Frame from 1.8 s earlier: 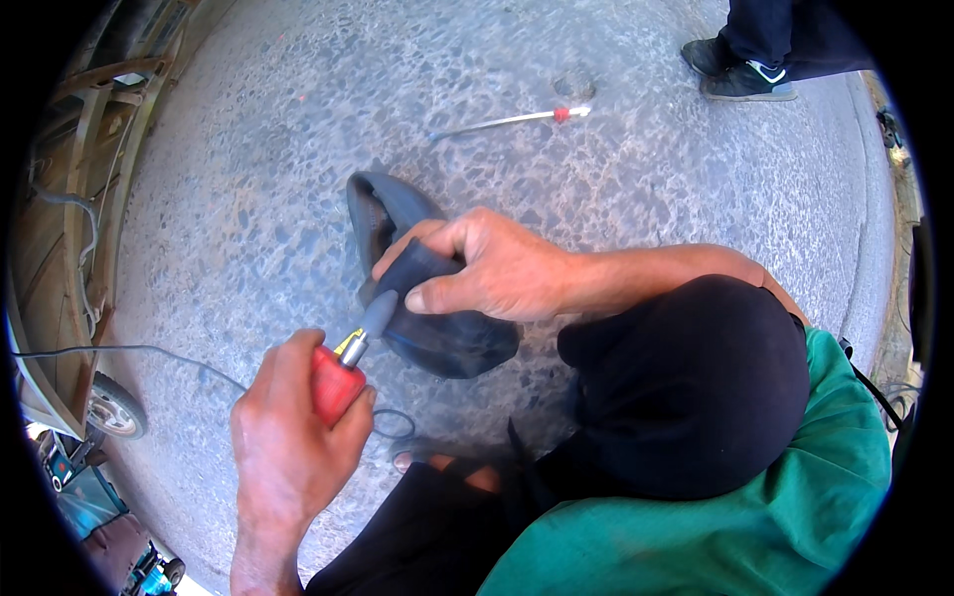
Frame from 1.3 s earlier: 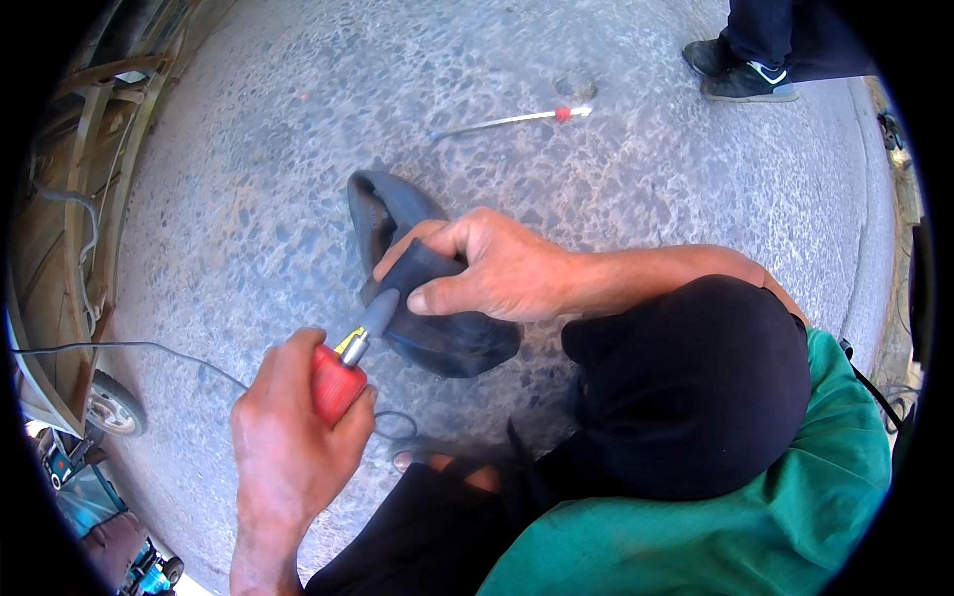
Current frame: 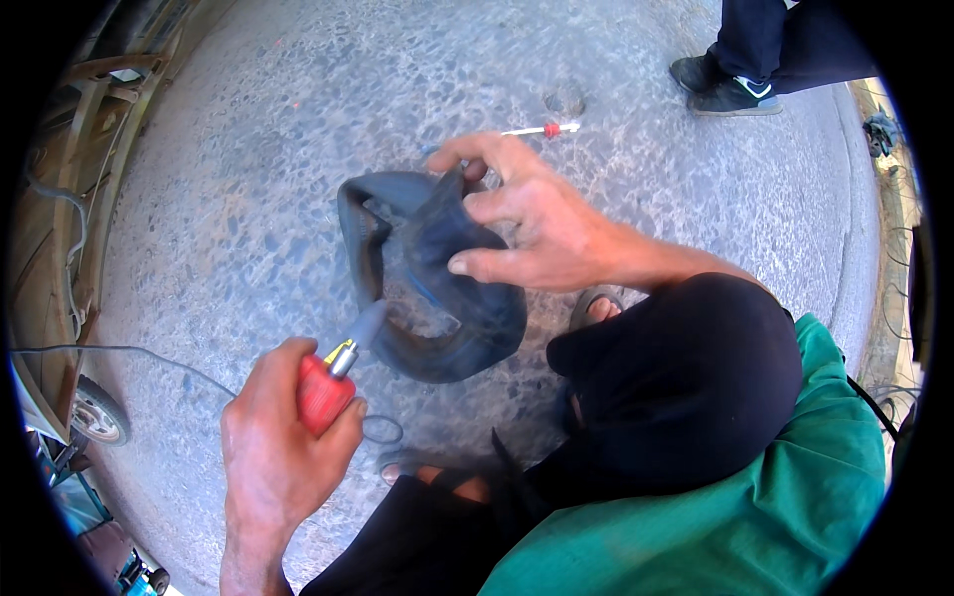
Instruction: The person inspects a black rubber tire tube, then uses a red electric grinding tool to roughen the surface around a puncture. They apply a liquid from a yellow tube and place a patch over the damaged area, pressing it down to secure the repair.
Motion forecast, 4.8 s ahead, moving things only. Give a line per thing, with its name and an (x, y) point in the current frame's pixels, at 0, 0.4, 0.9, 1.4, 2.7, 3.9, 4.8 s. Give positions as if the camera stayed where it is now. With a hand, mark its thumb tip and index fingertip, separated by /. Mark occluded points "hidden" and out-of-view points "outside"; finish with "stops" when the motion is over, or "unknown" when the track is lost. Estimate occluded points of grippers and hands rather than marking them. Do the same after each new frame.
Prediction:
black rubber inner tube: (438, 268) (442, 266) (460, 255) (456, 271) (442, 277) stops
red electric grinding tool: (326, 386) (327, 387) (330, 389) (344, 388) (369, 373) stops
left hand: (348, 409)/(309, 347) (348, 408)/(311, 345) (352, 411)/(314, 351) (367, 410)/(330, 346) (382, 389)/(357, 328) (381, 393)/(352, 324) (387, 398)/(356, 331)
right hand: (465, 264)/(470, 228) (480, 251)/(485, 218) (516, 224)/(526, 202) (502, 268)/(477, 261) (489, 301)/(457, 294) (488, 301)/(451, 293) (485, 306)/(446, 291)

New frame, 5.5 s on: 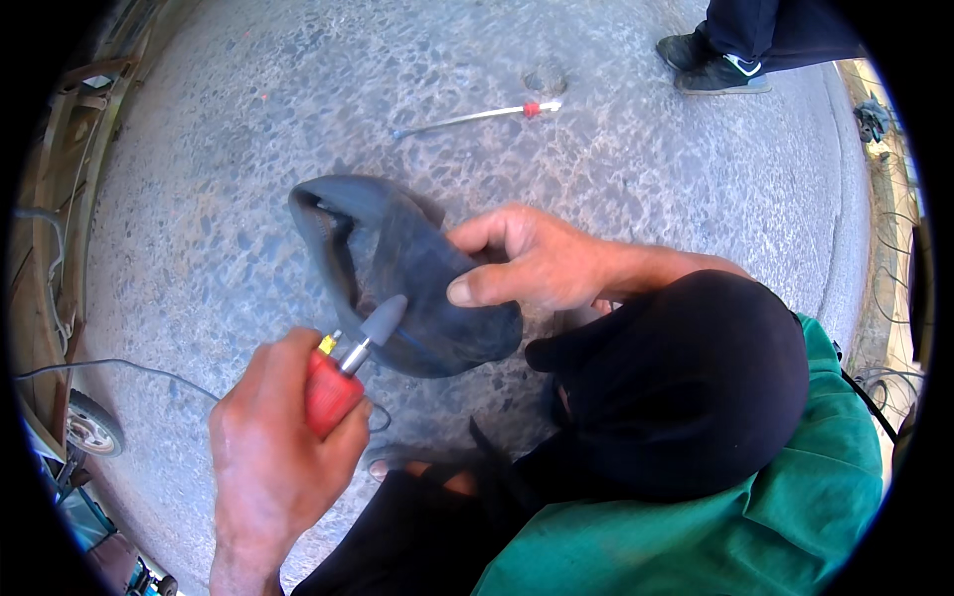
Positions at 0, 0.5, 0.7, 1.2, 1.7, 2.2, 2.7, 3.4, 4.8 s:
right hand: (455, 295)/(430, 287) (454, 300)/(429, 288) (454, 301)/(429, 290) (454, 301)/(426, 288) (454, 297)/(426, 285) (454, 303)/(426, 291) (455, 306)/(427, 297) (459, 309)/(416, 286) (464, 315)/(414, 285)

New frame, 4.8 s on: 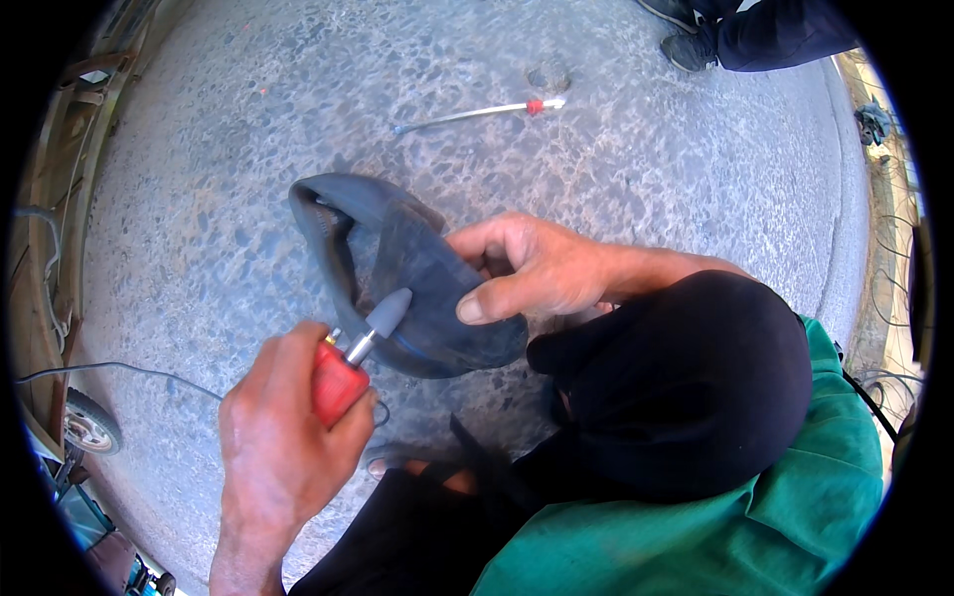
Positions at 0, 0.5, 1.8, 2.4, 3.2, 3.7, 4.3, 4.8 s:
black rubber inner tube: (413, 274) (412, 273) (410, 274) (401, 273) (404, 272) (404, 281) (402, 288) (396, 294)
red electric grinding tool: (340, 377) (340, 376) (356, 387) (352, 372) (353, 372) (293, 376) (266, 389) (299, 416)
left hand: (352, 392)/(326, 333) (356, 396)/(322, 330) (366, 409)/(341, 342) (364, 390)/(340, 326) (368, 399)/(338, 331) (330, 395)/(273, 336) (304, 406)/(248, 343) (340, 435)/(286, 369)
right hand: (469, 317)/(417, 286) (464, 318)/(414, 283) (463, 325)/(416, 290) (460, 342)/(409, 302) (465, 345)/(421, 313) (464, 335)/(416, 295) (471, 328)/(413, 286) (474, 332)/(397, 286)

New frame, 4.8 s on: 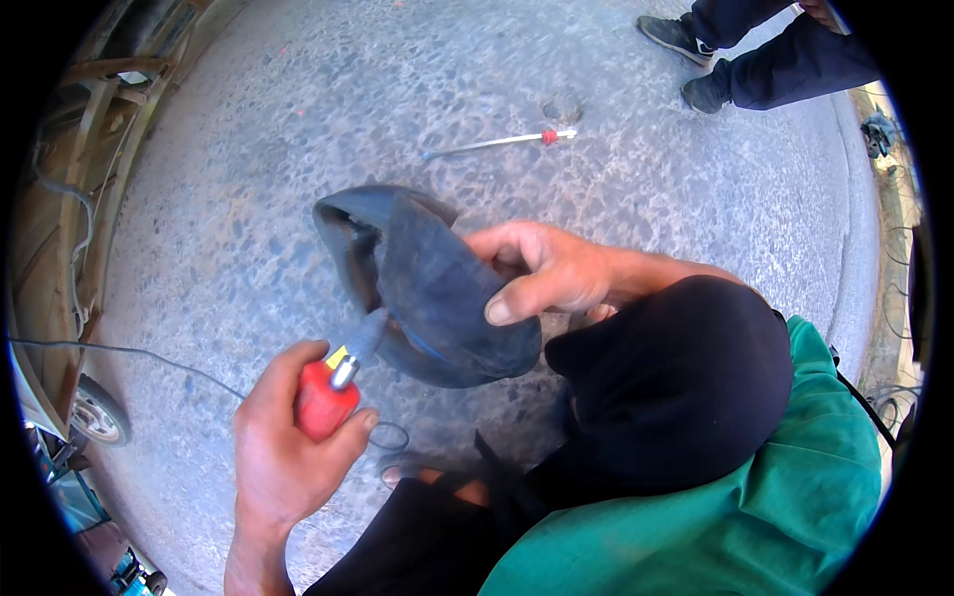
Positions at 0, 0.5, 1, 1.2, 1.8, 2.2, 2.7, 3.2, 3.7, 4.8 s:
red electric grinding tool: (328, 393) (341, 386) (347, 384) (347, 384) (343, 389) (358, 387) (350, 385) (350, 393) (345, 388) (244, 344)
left hand: (365, 415)/(321, 350) (372, 404)/(322, 349) (374, 402)/(330, 350) (372, 402)/(329, 344) (370, 404)/(328, 345) (380, 406)/(338, 346) (375, 402)/(334, 345) (374, 412)/(332, 356) (375, 407)/(331, 344) (281, 354)/(260, 306)
right hand: (492, 317)/(426, 281) (489, 319)/(427, 286) (485, 326)/(427, 293) (487, 327)/(428, 292) (481, 329)/(423, 299) (488, 328)/(431, 298) (486, 332)/(428, 300) (473, 336)/(415, 305) (487, 328)/(432, 296) (467, 285)/(403, 244)

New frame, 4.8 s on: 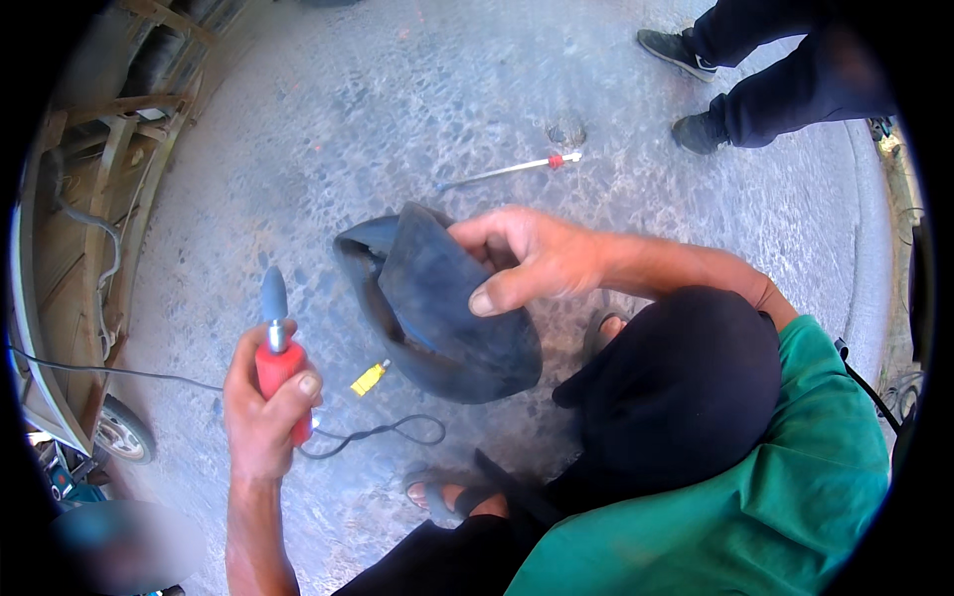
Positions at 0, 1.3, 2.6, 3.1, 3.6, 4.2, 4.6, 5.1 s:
black rubber inner tube: (434, 304) (309, 304) (265, 437) (224, 453) (211, 434) (232, 381) (247, 362) (247, 368)
red electric grinding tool: (279, 367) (254, 439) (101, 520) hidden (71, 504) (68, 481) (97, 485) (100, 480)
left hand: (315, 375)/(293, 332) (272, 487)/(271, 390) unknown
right hand: (480, 310)/(422, 274) (353, 217)/(328, 194) (305, 264)/(274, 215) (334, 276)/(320, 250) (344, 284)/(326, 278) (418, 279)/(392, 277) (477, 243)/(447, 236) (468, 231)/(451, 225)

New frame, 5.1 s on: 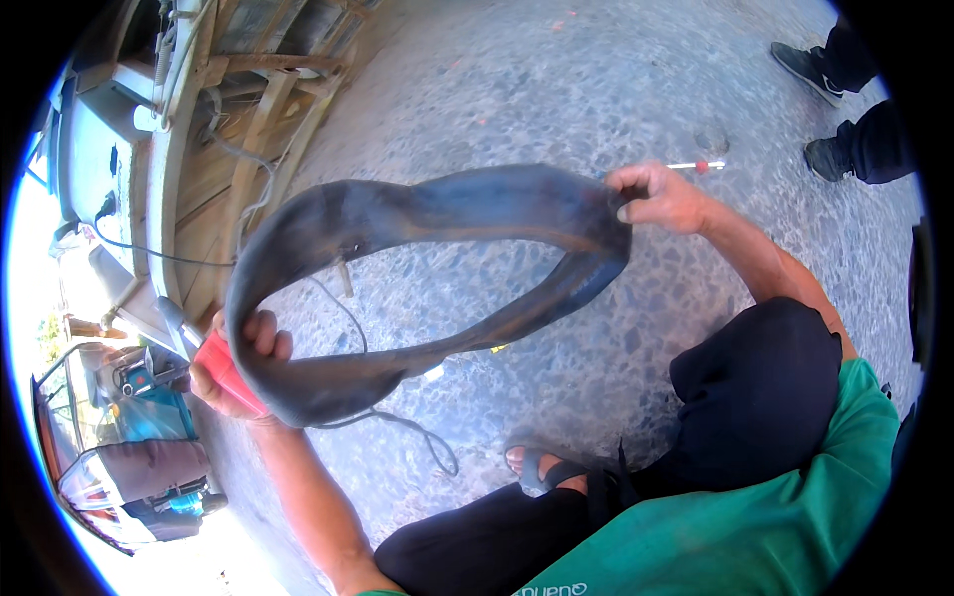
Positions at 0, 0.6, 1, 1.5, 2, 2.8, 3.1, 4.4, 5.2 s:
black rubber inner tube: (420, 291) (450, 277) (587, 278) (611, 258) (612, 254) (613, 245) (613, 249) (635, 229) (629, 232)
red electric grinding tool: (222, 367) (306, 377) (520, 397) (592, 378) (625, 374) (535, 340) (527, 338) (465, 359) hidden
small yellow glue tube: (499, 349) (499, 349) (499, 349) (499, 349) (499, 349) hidden hidden (530, 360) (515, 314)
left hand: (188, 373)/(227, 328) (304, 420)/(342, 340) (546, 438)/(540, 366) (599, 409)/(600, 358) (622, 402)/(630, 353) (554, 366)/(541, 330) (544, 359)/(529, 326) (526, 366)/(522, 342) (520, 320)/(523, 320)
right hand: (625, 215)/(611, 208) (603, 195)/(597, 189) (625, 313)/(563, 284) (646, 315)/(614, 284) (642, 281)/(622, 256) (643, 281)/(616, 250) (644, 285)/(614, 252) (683, 238)/(646, 192) (655, 272)/(622, 237)

